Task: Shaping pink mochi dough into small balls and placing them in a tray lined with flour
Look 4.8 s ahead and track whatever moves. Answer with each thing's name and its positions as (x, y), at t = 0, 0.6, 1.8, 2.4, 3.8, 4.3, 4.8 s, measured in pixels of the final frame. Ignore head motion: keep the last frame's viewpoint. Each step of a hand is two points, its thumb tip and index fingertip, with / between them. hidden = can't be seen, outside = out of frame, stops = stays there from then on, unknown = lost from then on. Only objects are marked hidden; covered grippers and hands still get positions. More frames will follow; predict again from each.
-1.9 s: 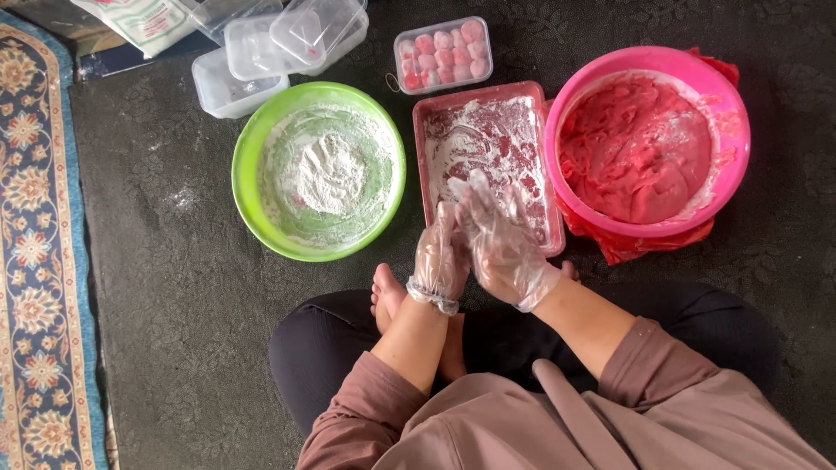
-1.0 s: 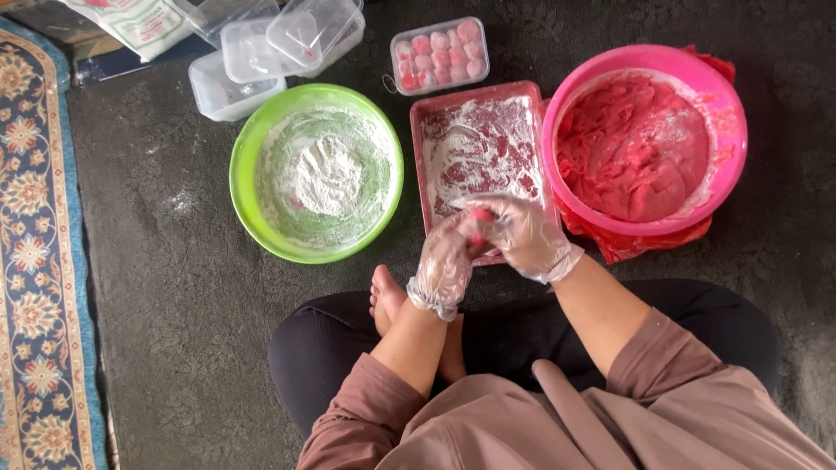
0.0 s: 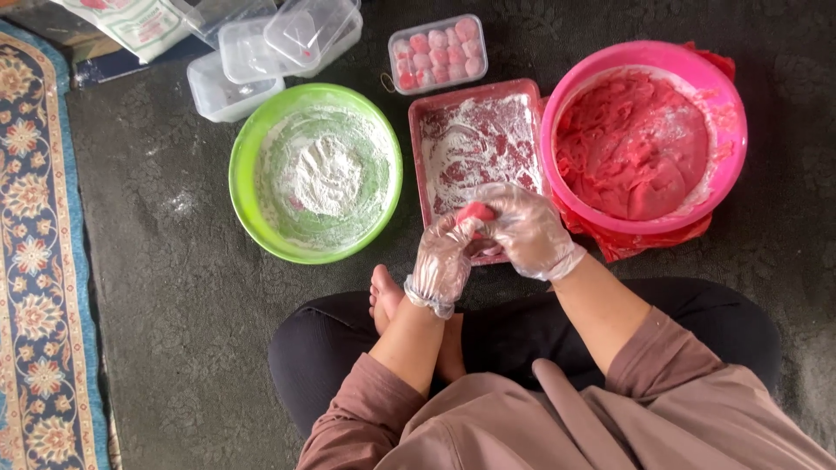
piece of pink mochi dough: (477, 213) (475, 207) (474, 213) (457, 205) (500, 242) (499, 248) hidden
left hand: (475, 220)/(480, 213) (473, 218)/(469, 213) (486, 221)/(480, 213) (466, 211)/(460, 202) (489, 240)/(498, 214) (494, 284)/(499, 260) (473, 263)/(485, 263)
right hand: (475, 213)/(470, 196) (479, 215)/(470, 205) (482, 207)/(478, 205) (473, 219)/(466, 211) (495, 189)/(499, 166) (474, 230)/(481, 174) (433, 286)/(423, 238)

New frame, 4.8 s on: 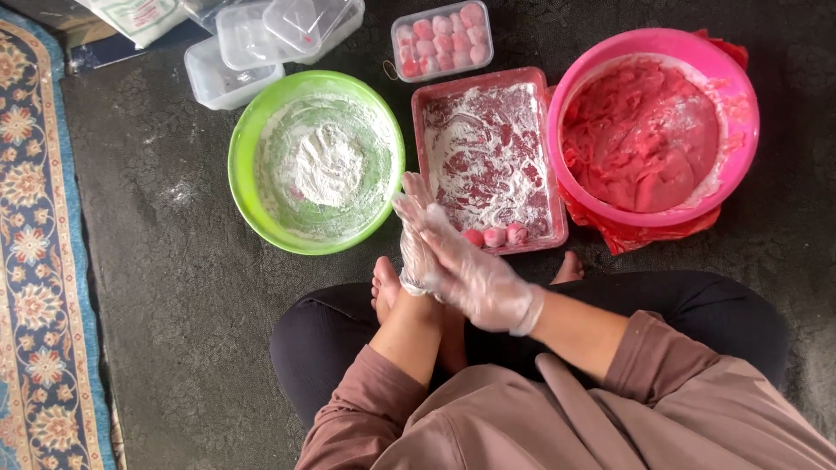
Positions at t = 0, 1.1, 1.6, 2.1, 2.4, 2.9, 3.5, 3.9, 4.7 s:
piece of pink mochi dough: hidden (482, 217) (455, 232) (475, 230) (486, 230) (476, 216) (473, 209) (472, 207) (469, 219)
left hand: (472, 256)/(484, 256) (482, 225)/(477, 198) (412, 195)/(452, 185) (406, 198)/(461, 177) (460, 210)/(500, 201) (467, 219)/(465, 214) (489, 220)/(490, 226) (474, 209)/(480, 226) (469, 208)/(474, 239)
right hand: (430, 278)/(421, 230) (494, 175)/(485, 146) (422, 236)/(424, 168) (402, 284)/(398, 210) (467, 189)/(473, 132) (450, 232)/(440, 199) (463, 220)/(465, 208) (461, 210)/(474, 215) (470, 212)/(466, 223)

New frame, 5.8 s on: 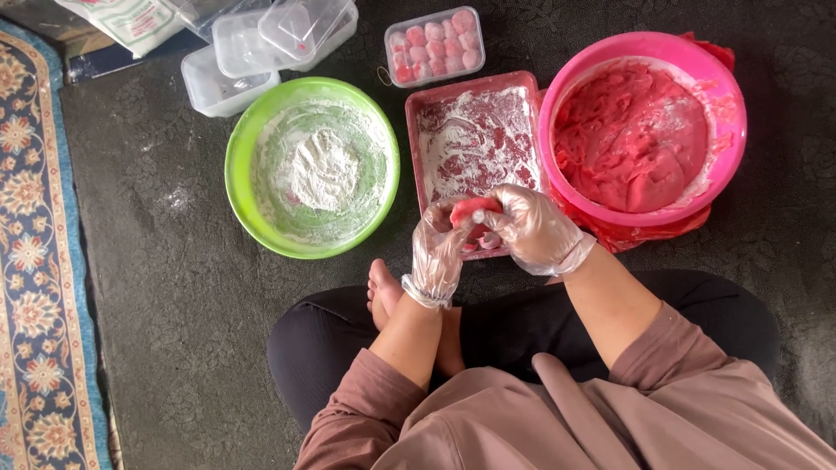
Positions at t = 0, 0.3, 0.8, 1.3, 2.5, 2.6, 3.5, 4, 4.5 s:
piece of pink mochi dough: (474, 209) (472, 210) (474, 208) (470, 218) (486, 203) (486, 199) (470, 199) (472, 203) (446, 207)
left hand: (473, 219)/(464, 205) (470, 208)/(463, 199) (473, 218)/(470, 218) (462, 219)/(459, 221) (479, 208)/(479, 202) (472, 207)/(475, 203) (476, 210)/(463, 202) (467, 208)/(462, 205) (446, 202)/(444, 200)
right hand: (472, 212)/(472, 219) (480, 212)/(479, 217) (472, 206)/(467, 214) (466, 205)/(461, 200) (487, 187)/(485, 185) (497, 181)/(495, 179) (469, 193)/(466, 194) (464, 210)/(459, 199) (464, 223)/(446, 189)

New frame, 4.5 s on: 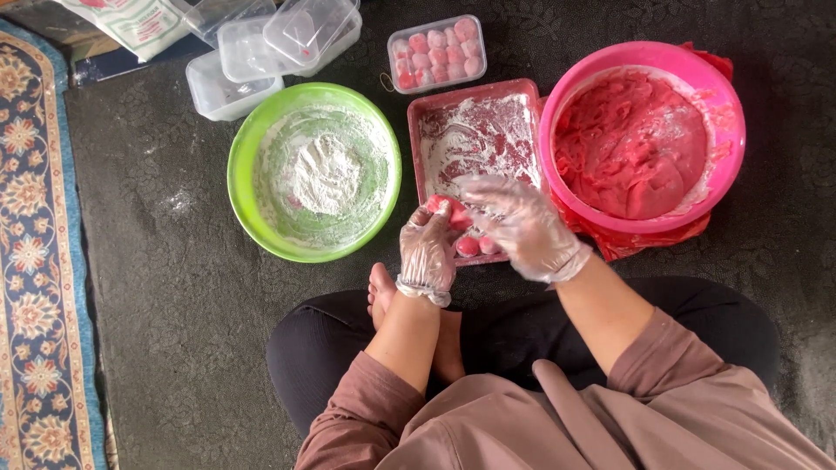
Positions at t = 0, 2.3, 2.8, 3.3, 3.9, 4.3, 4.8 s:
piece of pink mochi dough: (447, 210) hidden hidden hidden hidden (453, 224) (471, 215)
left hand: (447, 205)/(445, 203) (466, 247)/(478, 223) (414, 223)/(463, 212) (473, 206)/(420, 199) (434, 200)/(446, 206) (426, 197)/(449, 193) (433, 209)/(452, 198)
right hand: (464, 226)/(448, 192) (433, 249)/(430, 200) (475, 207)/(448, 204) (405, 282)/(411, 210) (433, 217)/(421, 185) (486, 209)/(497, 181) (449, 226)/(421, 207)

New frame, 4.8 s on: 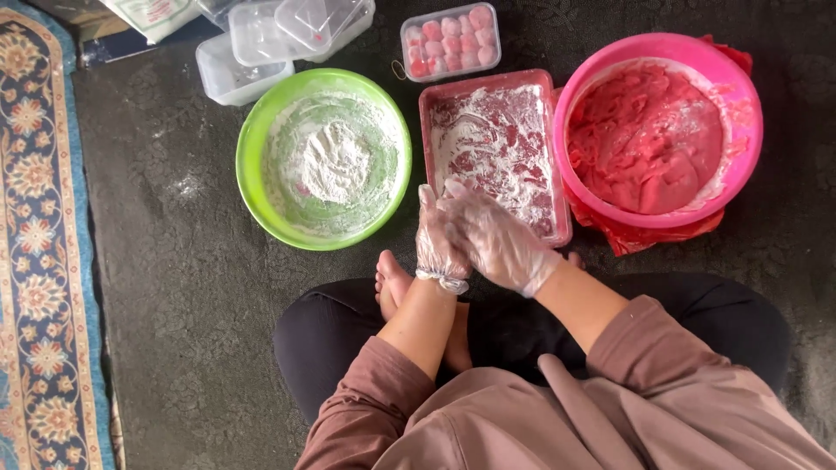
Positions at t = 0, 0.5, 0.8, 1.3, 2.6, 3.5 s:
piece of pink mochi dough: (480, 206) (503, 194) (506, 188) (509, 181) (487, 175) hidden
left hand: (441, 199)/(461, 189) (483, 211)/(492, 218) (442, 188)/(458, 182) (445, 191)/(444, 181) (459, 193)/(470, 186) (486, 176)/(502, 179)
right hand: (459, 216)/(431, 196) (492, 196)/(487, 182) (504, 176)/(508, 166) (496, 184)/(499, 183) (476, 177)/(474, 179) (491, 206)/(484, 193)

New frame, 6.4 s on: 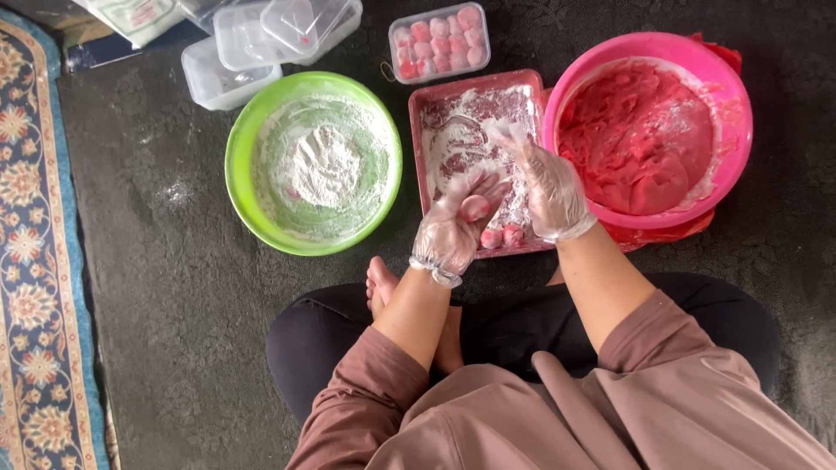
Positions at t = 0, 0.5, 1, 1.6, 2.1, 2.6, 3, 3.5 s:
left hand: (453, 174)/(485, 172) (410, 172)/(466, 166) (402, 175)/(466, 171) (464, 179)/(477, 183) (438, 178)/(484, 190) (454, 201)/(498, 201) (402, 177)/(455, 168) (420, 197)/(437, 185)
right hand: (522, 156)/(491, 128) (460, 211)/(439, 176) (435, 228)/(437, 191) (503, 167)/(490, 144) (457, 183)/(461, 157) (436, 219)/(440, 179) (455, 225)/(446, 186) (537, 225)/(516, 221)

